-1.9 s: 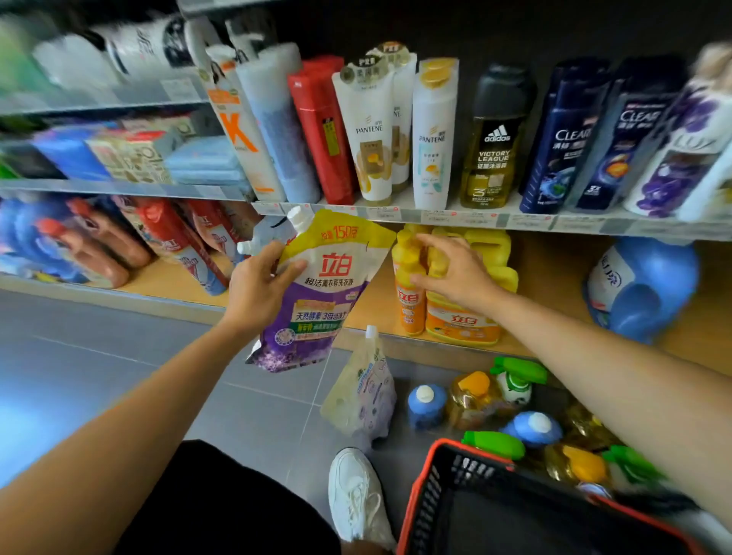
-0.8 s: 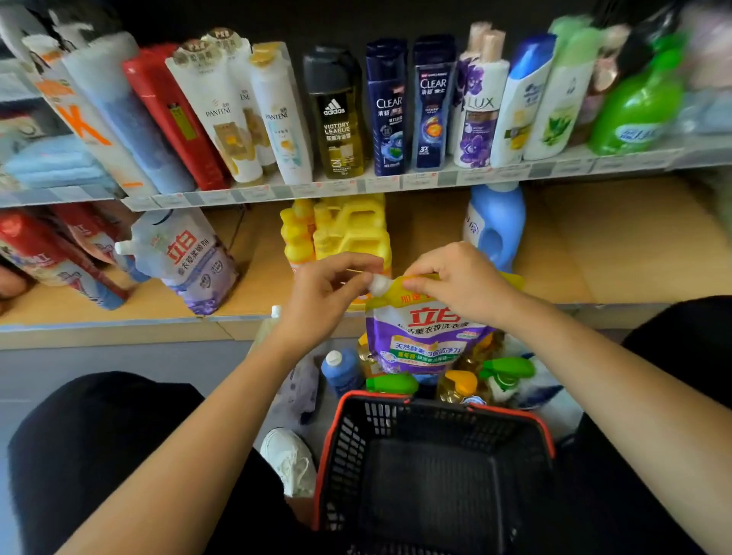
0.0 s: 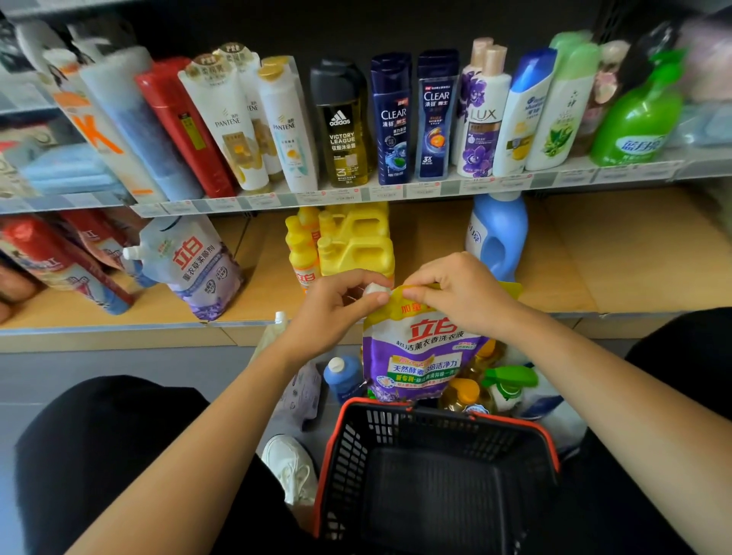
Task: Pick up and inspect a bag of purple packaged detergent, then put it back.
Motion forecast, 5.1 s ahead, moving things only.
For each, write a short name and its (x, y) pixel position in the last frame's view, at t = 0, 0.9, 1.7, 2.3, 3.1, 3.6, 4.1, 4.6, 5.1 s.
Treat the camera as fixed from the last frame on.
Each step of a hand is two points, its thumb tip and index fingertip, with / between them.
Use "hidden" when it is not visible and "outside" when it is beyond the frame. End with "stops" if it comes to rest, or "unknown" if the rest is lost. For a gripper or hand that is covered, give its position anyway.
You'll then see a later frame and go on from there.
yellow and purple detergent pouch: (420, 343) (385, 318) (439, 303) (460, 282) (441, 334) (418, 384) (316, 375) (203, 353) (197, 272)
left hand: (385, 294)/(388, 286) (376, 290)/(376, 303) (399, 288)/(385, 262) (436, 357)/(390, 271) (409, 353)/(401, 316) (357, 320)/(336, 268) (316, 309)/(318, 310) (232, 266)/(245, 293) (191, 224)/(200, 227)
right hand: (400, 288)/(394, 290) (429, 257)/(437, 247) (466, 295)/(467, 311) (492, 288)/(478, 282) (478, 301)/(469, 276) (448, 334)/(427, 326) (407, 333)/(393, 331) (294, 383)/(289, 331) (271, 266)/(272, 269)

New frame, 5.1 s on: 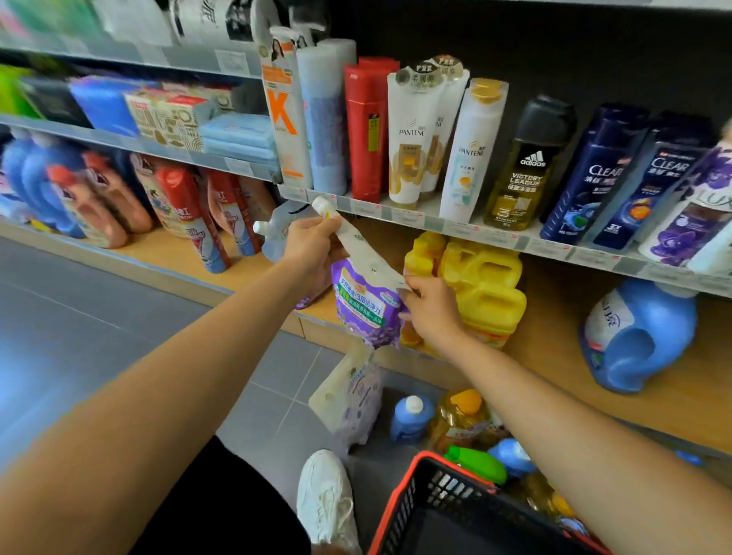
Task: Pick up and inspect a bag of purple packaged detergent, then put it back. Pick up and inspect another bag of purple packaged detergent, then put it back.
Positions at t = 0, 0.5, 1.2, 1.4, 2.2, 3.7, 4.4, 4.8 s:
yellow and purple detergent pouch: (366, 286) (348, 278) (349, 272) (354, 271) (375, 235) stops
yellow and purple detergent pouch: (350, 397) (350, 397) (350, 397) (350, 397) (350, 386) (362, 280) stops
pale lavender softener pouch: (282, 232) (282, 232) (282, 232) (282, 232) (282, 232) (282, 232) (293, 261) (246, 285)
left hand: (338, 221)/(347, 227) (328, 243)/(334, 241) (359, 300)/(336, 277) (375, 307)/(332, 273) (370, 331)/(356, 336) (339, 242)/(345, 256) (265, 235)/(261, 252) (218, 232)/(213, 244)
right hand: (398, 286)/(394, 288) (370, 269)/(370, 282) (415, 280)/(416, 255) (428, 305)/(426, 255) (431, 308)/(429, 256) (385, 275)/(391, 267) (381, 286)/(382, 262) (372, 252)/(377, 228)

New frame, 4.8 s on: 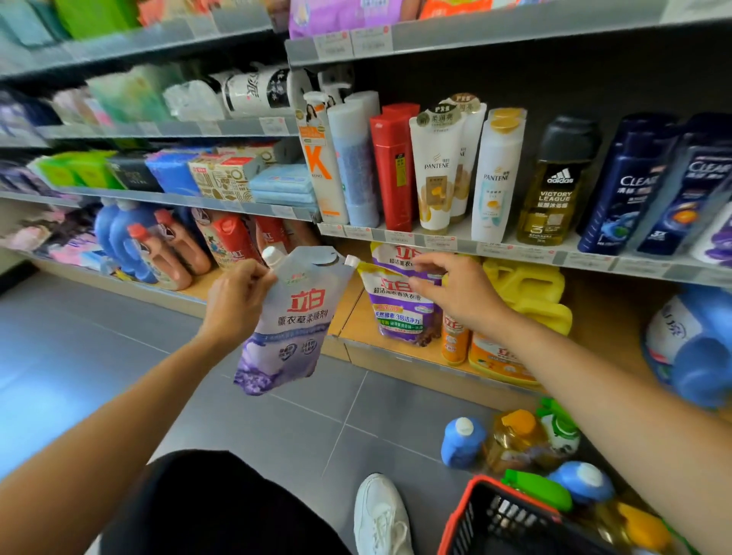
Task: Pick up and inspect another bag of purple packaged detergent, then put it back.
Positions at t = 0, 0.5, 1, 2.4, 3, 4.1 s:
pale lavender softener pouch: (295, 318) (454, 356) (602, 431) (637, 448) outside outside
left hand: (270, 274)/(266, 285) (385, 274)/(393, 299) (504, 335)/(523, 349) (609, 415)/(601, 427) (647, 446)/(669, 412) (599, 387)/(643, 411)
right hand: (408, 281)/(412, 257) (531, 351)/(503, 336) (667, 416)/(698, 473) outside (694, 490)/(698, 507) (675, 484)/(670, 490)

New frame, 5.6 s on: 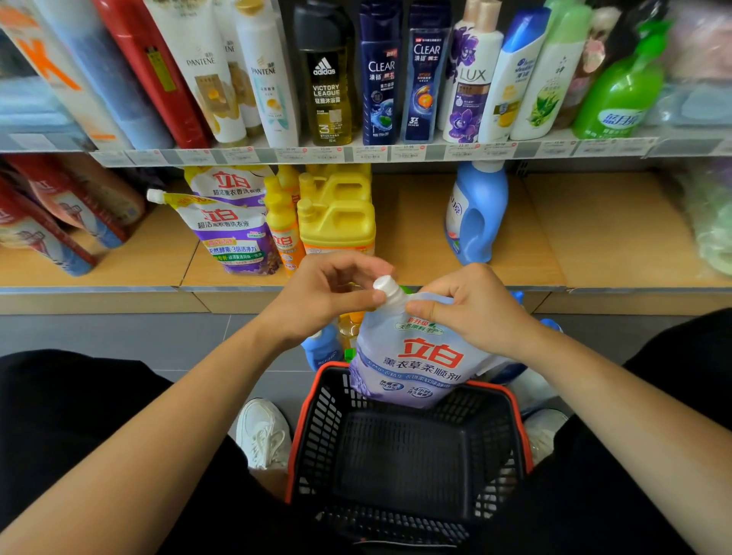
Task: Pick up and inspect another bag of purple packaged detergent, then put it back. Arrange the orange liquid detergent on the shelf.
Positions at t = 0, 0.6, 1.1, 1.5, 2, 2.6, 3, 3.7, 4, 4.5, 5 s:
pale lavender softener pouch: (420, 352) (421, 354) (422, 354) (425, 357) (436, 355) (413, 438) (394, 459) (397, 385) stops
orange pump detergent bottle: (350, 328) (350, 328) (350, 328) (350, 328) (350, 328) (350, 328) (350, 328) (366, 318) (366, 316) (365, 257) (373, 206)
orange pump detergent bottle: (456, 324) (456, 324) (456, 324) (456, 324) (456, 324) (456, 324) (456, 324) (451, 322) (453, 312) (472, 253) (432, 216)
left hand: (382, 298)/(390, 269) (389, 286)/(385, 265) (365, 287)/(382, 253) (377, 302)/(386, 281) (389, 322)/(394, 282) (381, 424)/(365, 421) (373, 449)/(379, 453) (358, 315)/(355, 306) (360, 316)/(359, 306) (368, 234)/(370, 222) (377, 175)/(381, 162)
right hand: (406, 301)/(417, 312) (402, 302)/(410, 315) (403, 302)/(417, 315) (402, 308)/(421, 319) (422, 303)/(423, 313) (462, 397)/(452, 381) (458, 443)/(446, 429) (452, 323)/(448, 308) (457, 306)/(464, 305) (477, 218)/(498, 228) (435, 192)/(448, 200)

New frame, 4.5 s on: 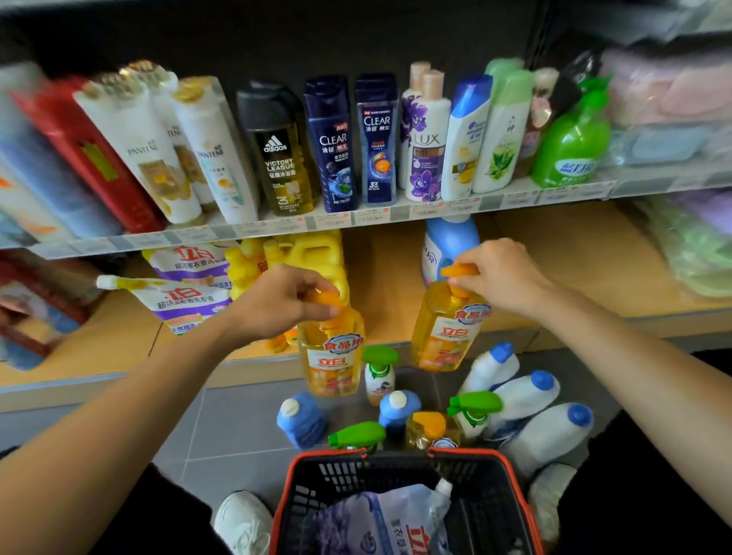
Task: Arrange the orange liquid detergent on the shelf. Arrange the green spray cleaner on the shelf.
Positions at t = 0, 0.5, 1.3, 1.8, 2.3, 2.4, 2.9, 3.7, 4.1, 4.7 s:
orange pump detergent bottle: (332, 347) (331, 285) (374, 257) (393, 272) (374, 282) (372, 280) (364, 278) (358, 270) stops
orange pump detergent bottle: (450, 323) (403, 280) (401, 256) (393, 240) (393, 240) (393, 240) (393, 240) (393, 240) (393, 240) hidden
orange pump detergent bottle: (431, 431) (431, 431) (431, 431) (431, 431) (431, 431) (431, 431) (431, 431) (428, 427) (432, 422) (429, 368)
white spray bottle with green trigger: (358, 436) (358, 436) (358, 436) (358, 436) (358, 436) (358, 436) (358, 436) (363, 435) (357, 422) (340, 369)
left hand: (336, 310)/(338, 296) (339, 247)/(342, 233) (378, 233)/(381, 219) (394, 244)/(399, 231) (370, 278)/(366, 239) (367, 289)/(359, 242) (352, 289)/(339, 241) (355, 446)/(358, 417) (355, 417)/(348, 408) (346, 342)/(338, 334)
right hand: (451, 278)/(473, 288) (405, 250)/(419, 256) (408, 273)/(417, 257) (393, 305)/(403, 283) (384, 304)/(405, 251) (382, 307)/(401, 253) (367, 298)/(378, 273) (415, 418)/(415, 399) (435, 416)/(437, 409) (435, 330)/(439, 316)

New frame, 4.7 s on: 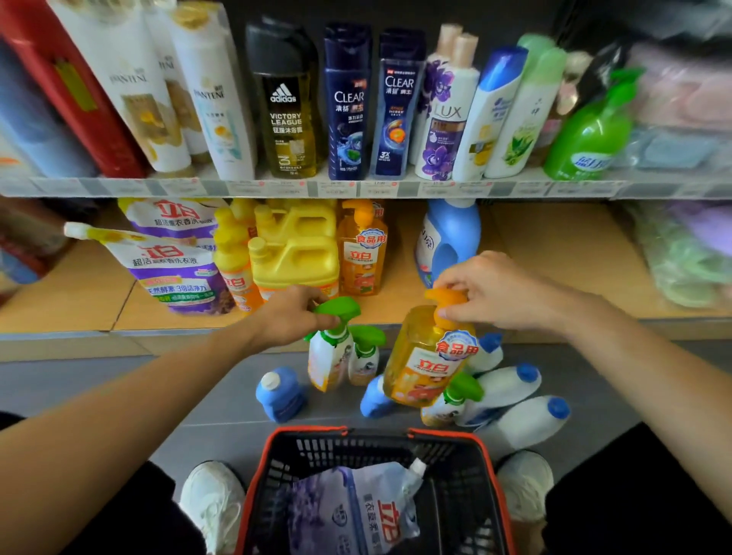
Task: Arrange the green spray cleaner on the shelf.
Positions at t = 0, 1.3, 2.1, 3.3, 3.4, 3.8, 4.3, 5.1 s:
orange pump detergent bottle: (431, 352) (369, 275) (373, 249) stops
white spray bottle with green trigger: (331, 347) (294, 326) (321, 313) (385, 298) (385, 296) (417, 287) (473, 269) (500, 270)
large blue detergent jug: (448, 238) (448, 238) (448, 245) (433, 243) (430, 241) (445, 232) stops
left hand: (339, 319)/(330, 310) (303, 293)/(294, 287) (330, 274)/(323, 273) (393, 267)/(383, 261) (392, 264)/(383, 260) (410, 231)/(407, 237) (430, 278)/(423, 263) (376, 340)/(375, 319)
right hand: (436, 314)/(441, 300) (385, 287)/(404, 264) (442, 277)/(473, 258) (428, 254)/(453, 249) (425, 248)/(451, 244) (430, 318)/(414, 289) (457, 306)/(472, 280) (488, 293)/(506, 281)

